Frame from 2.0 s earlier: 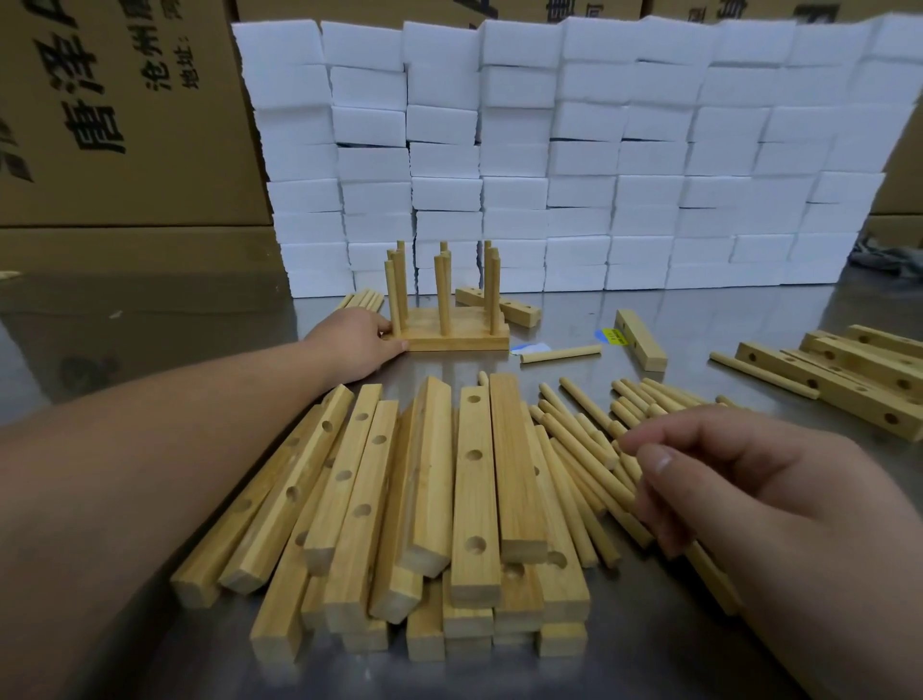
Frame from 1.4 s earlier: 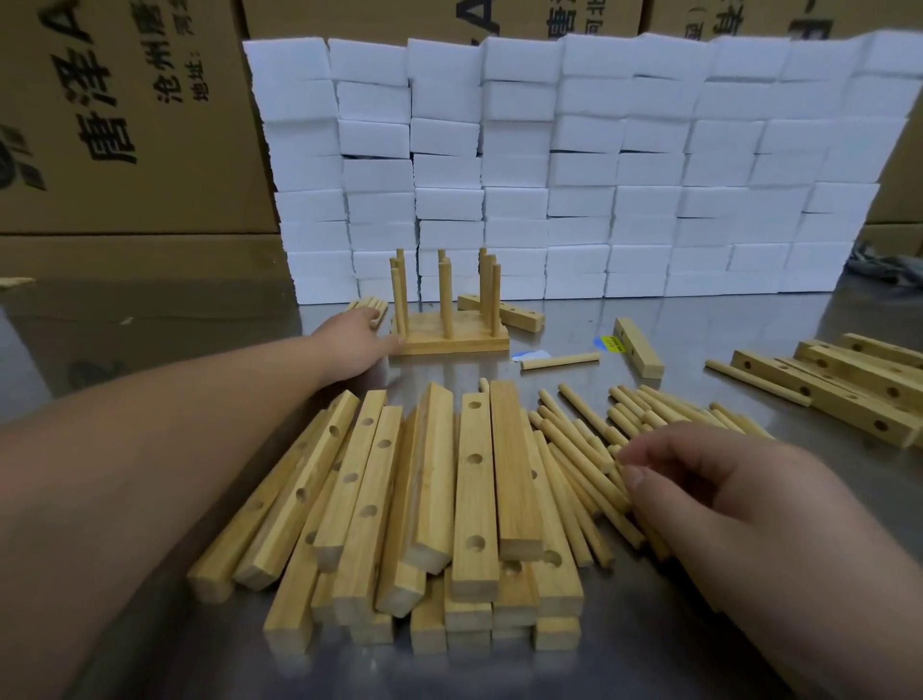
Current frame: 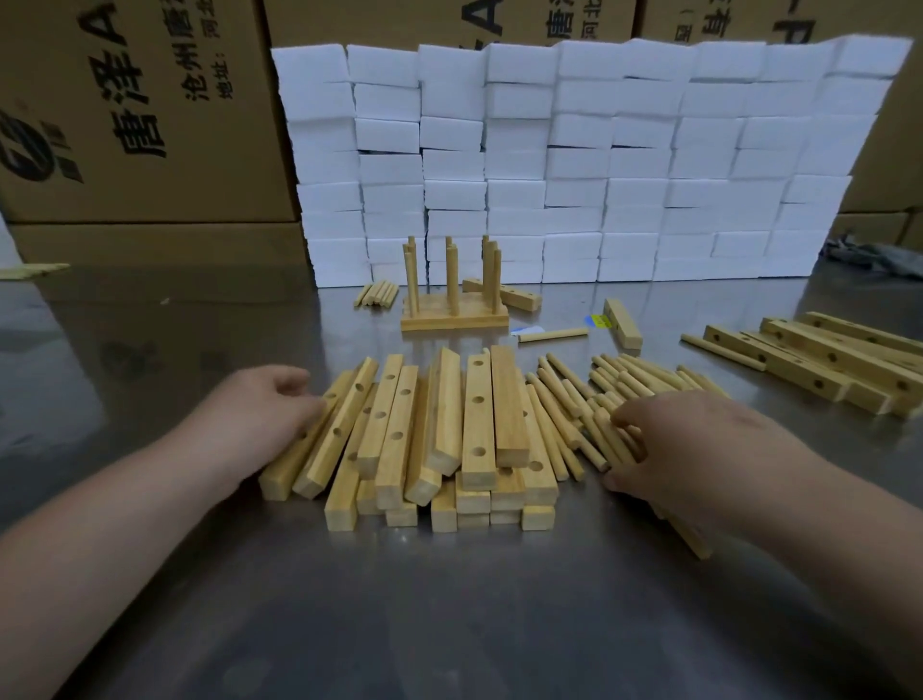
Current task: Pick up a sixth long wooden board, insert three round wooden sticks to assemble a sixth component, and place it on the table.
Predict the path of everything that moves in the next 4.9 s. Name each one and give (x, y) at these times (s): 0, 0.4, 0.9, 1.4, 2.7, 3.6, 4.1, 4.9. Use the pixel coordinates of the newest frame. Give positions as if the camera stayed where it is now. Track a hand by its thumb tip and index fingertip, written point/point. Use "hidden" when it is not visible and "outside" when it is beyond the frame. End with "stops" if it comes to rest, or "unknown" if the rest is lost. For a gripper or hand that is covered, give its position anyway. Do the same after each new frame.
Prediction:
long wooden board with holes: (335, 427) (297, 404) (399, 363) (405, 399) (419, 432) (413, 424) (451, 379) (438, 358)
round wooden stick: hidden (620, 360) (532, 384) (528, 388) (548, 383) (550, 377) (586, 341) (569, 377)
left hand: (325, 398)/(318, 371) (288, 370)/(296, 358) (404, 376)/(417, 304) (436, 403)/(459, 354) (466, 403)/(479, 325) (453, 417)/(470, 309) (467, 405)/(473, 413) (423, 373)/(452, 419)
right hand: (587, 451)/(599, 422) (612, 362)/(596, 368) (523, 391)/(506, 365) (522, 395)/(500, 373) (533, 386)/(503, 368) (535, 369)/(526, 397) (579, 328)/(561, 361) (610, 305)/(587, 327)

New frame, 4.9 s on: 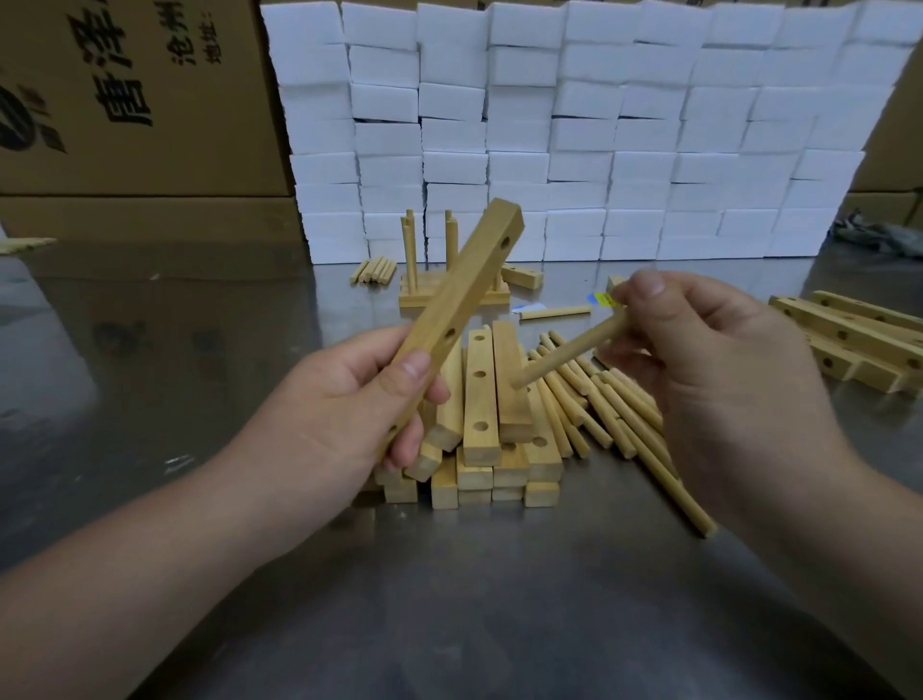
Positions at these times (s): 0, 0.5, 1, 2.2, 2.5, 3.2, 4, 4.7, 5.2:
long wooden board with holes: (441, 320) (461, 357) (459, 356) (470, 355) (475, 351) (405, 313) (402, 318) (424, 325) (425, 321)
round wooden stick: (580, 346) (598, 350) (595, 335) (602, 335) (603, 326) (526, 266) (522, 271) (539, 264) (540, 261)
round wooden stick: hidden hidden hidden hidden hidden hidden (601, 399) (512, 345) (512, 348)
left hand: (423, 342)/(454, 391) (460, 371)/(500, 389) (441, 395)/(482, 300) (457, 410)/(500, 316) (456, 420)/(500, 294) (392, 344)/(427, 349) (392, 339)/(436, 329) (414, 360)/(459, 313) (401, 357)/(456, 283)
right hand: (625, 269)/(600, 293) (568, 343)/(547, 258) (561, 334)/(569, 317) (581, 316)/(556, 343) (588, 305)/(568, 336) (591, 413)/(614, 432) (599, 394)/(611, 401) (549, 363)/(505, 355) (538, 366)/(493, 361)

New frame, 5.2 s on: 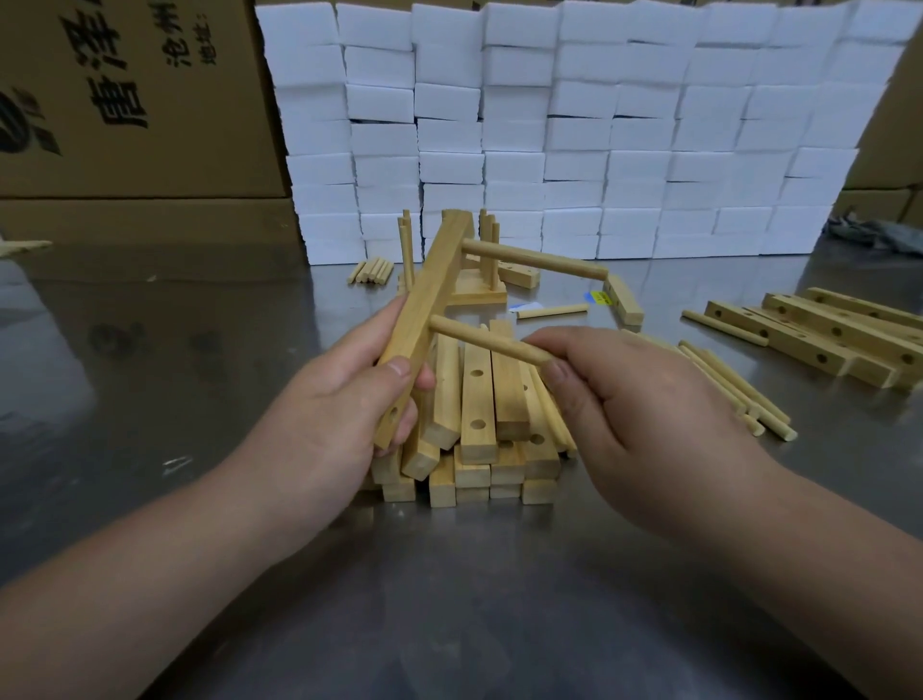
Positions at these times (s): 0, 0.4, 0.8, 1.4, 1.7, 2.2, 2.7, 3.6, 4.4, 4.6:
long wooden board with holes: (421, 320) (428, 318) (427, 317) (444, 301) (455, 269) (404, 235) (394, 248) (376, 249) (384, 242) (382, 243)
round wooden stick: (535, 260) (552, 258) (561, 264) (586, 259) (599, 227) (530, 158) (499, 172) (467, 153) (483, 138) (484, 139)
round wooden stick: (508, 346) (515, 348) (514, 355) (528, 356) (537, 325) (502, 263) (486, 264) (469, 241) (484, 240) (482, 242)
left hand: (398, 356)/(452, 282) (413, 360)/(466, 288) (419, 345)/(463, 287) (427, 366)/(456, 255) (422, 338)/(431, 224) (380, 311)/(401, 359) (365, 320)/(400, 358) (362, 314)/(409, 340) (388, 306)/(417, 349) (385, 307)/(415, 367)
right hand: (533, 364)/(490, 360) (521, 368)/(501, 369) (524, 365)/(502, 364) (530, 339)/(496, 367) (550, 309)/(504, 341) (620, 302)/(581, 330) (571, 390)/(589, 418) (528, 395)/(513, 405) (540, 358)/(507, 324) (535, 359)/(507, 331)

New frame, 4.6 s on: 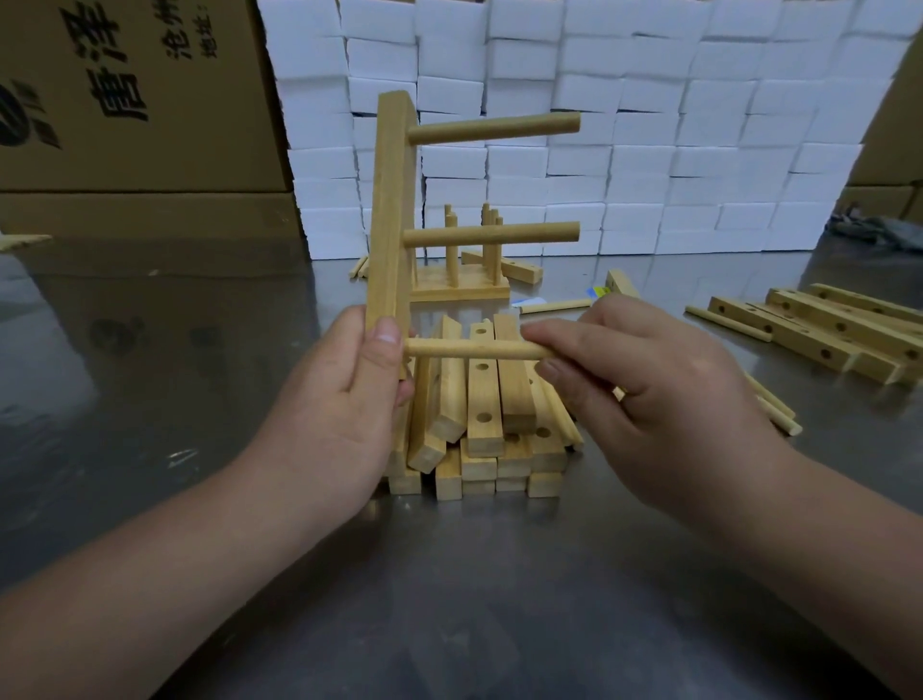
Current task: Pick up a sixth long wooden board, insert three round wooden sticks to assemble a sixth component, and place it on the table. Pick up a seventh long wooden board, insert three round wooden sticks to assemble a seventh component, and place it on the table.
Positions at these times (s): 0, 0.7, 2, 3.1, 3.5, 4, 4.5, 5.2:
long wooden board with holes: (391, 234) (401, 245) (370, 174) (291, 331) (323, 334) (425, 300) (456, 294) (458, 290)
round wooden stick: (495, 128) (519, 140) (493, 68) (341, 263) (366, 266) (468, 248) (489, 248) (493, 243)
round wooden stick: (492, 234) (505, 251) hidden (293, 272) (313, 281) (421, 255) (452, 249) (453, 245)
round wooden stick: (489, 349) (495, 366) (456, 289) (229, 273) (254, 293) (373, 260) (409, 252) (411, 249)
left hand: (393, 299)/(423, 360) (402, 330)/(421, 341) (338, 276)/(362, 276) (243, 337)/(238, 342) (268, 338)/(250, 329) (375, 303)/(370, 305) (411, 297)/(402, 298) (411, 292)/(401, 296)
right hand: (544, 352)/(514, 324) (537, 368)/(514, 353) (557, 370)/(529, 298) (544, 397)/(502, 381) (526, 416)/(493, 407) (518, 427)/(493, 418) (498, 438)/(471, 437) (496, 437)/(477, 433)

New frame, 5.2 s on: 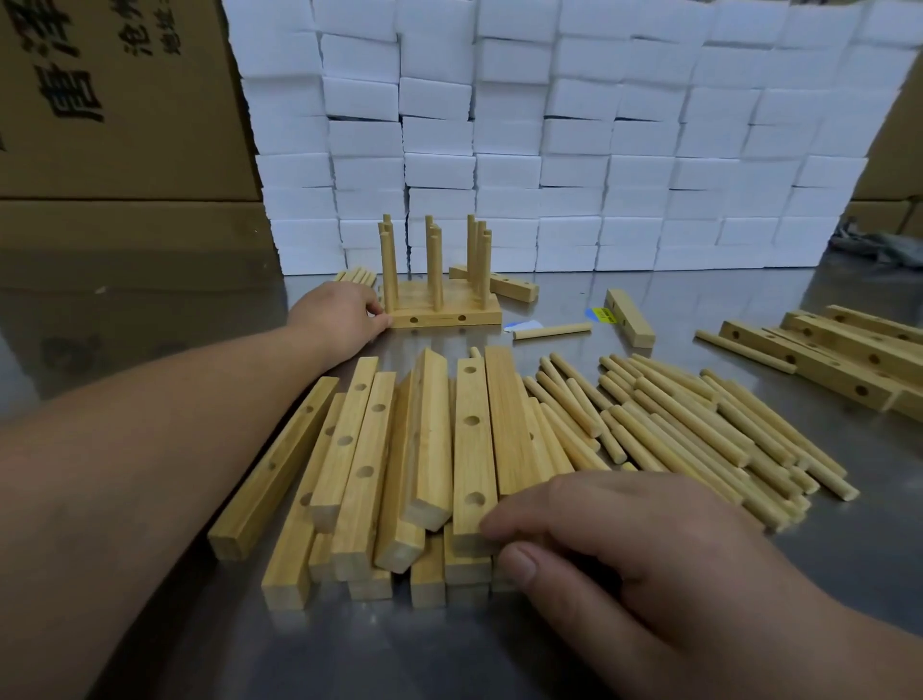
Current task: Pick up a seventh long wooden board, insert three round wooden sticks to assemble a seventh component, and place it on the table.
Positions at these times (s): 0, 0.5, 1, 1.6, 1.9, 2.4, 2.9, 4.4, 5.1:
round wooden stick: (485, 270) (501, 257) stops
long wooden board with holes: (275, 466) (275, 466) (275, 466) (238, 380) (290, 328) (404, 384) (386, 406) hidden (403, 504)
round wooden stick: hidden hidden hidden hidden hidden (561, 389) (601, 369) (614, 373) (669, 393)
left hand: (391, 313)/(380, 318) (356, 293)/(356, 310) (318, 367)/(324, 388) (238, 335)/(263, 346) (280, 311)/(311, 294) (401, 390)/(424, 305) (403, 367)/(444, 314) (458, 418)/(462, 306) (417, 447)/(476, 317)
right hand: (493, 553)/(465, 535) (588, 414)/(548, 415) (624, 421)/(608, 391) (698, 412)/(649, 389) (706, 417)/(686, 417) (615, 417)/(553, 384) (609, 399)/(567, 349) (629, 386)/(572, 355) (625, 404)/(653, 395)

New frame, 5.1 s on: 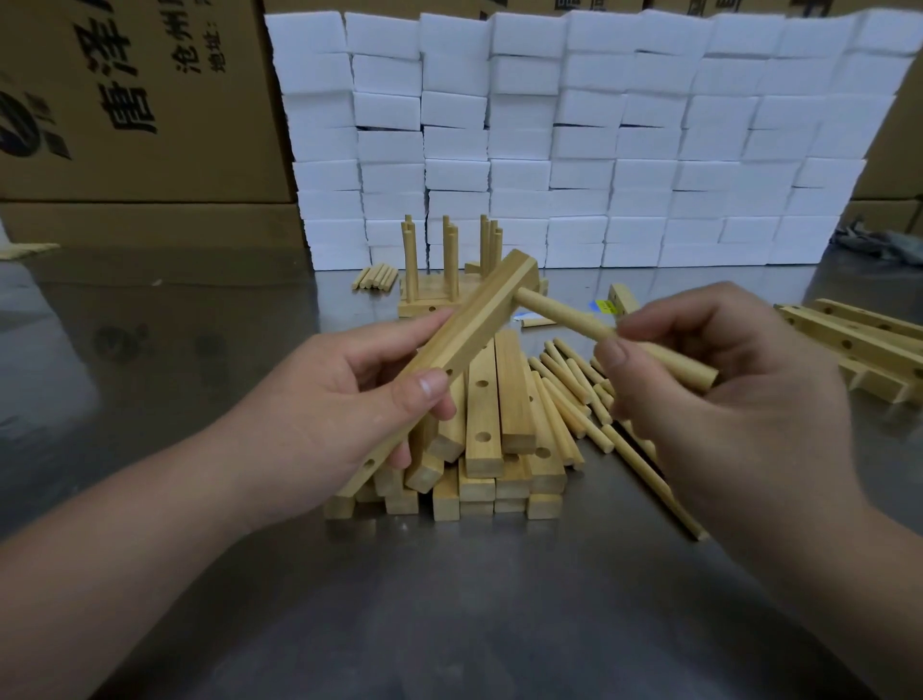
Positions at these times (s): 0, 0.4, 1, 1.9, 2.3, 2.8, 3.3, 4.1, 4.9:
long wooden board with holes: (440, 365) (442, 366) (444, 374) (454, 381) (456, 384) (486, 319) (391, 295) (436, 304) (465, 302)
round wooden stick: (613, 338) (634, 338) (582, 362) (599, 362) (594, 364) (631, 296) (520, 205) (583, 272) (616, 268)
round wooden stick: hidden hidden hidden hidden hidden hidden hidden (542, 369) (547, 344)
left hand: (441, 381)/(483, 288) (463, 375)/(482, 289) (460, 400)/(490, 294) (492, 388)/(504, 291) (487, 401)/(512, 326) (435, 374)/(465, 264) (355, 300)/(385, 357) (398, 318)/(444, 338) (427, 344)/(481, 295)
right hand: (584, 347)/(602, 339) (630, 310)/(597, 331) (558, 367)/(555, 365) (569, 363)/(562, 335) (560, 350)/(548, 329) (621, 293)/(598, 286) (622, 387)/(667, 429) (573, 386)/(560, 414) (565, 357)/(525, 373)

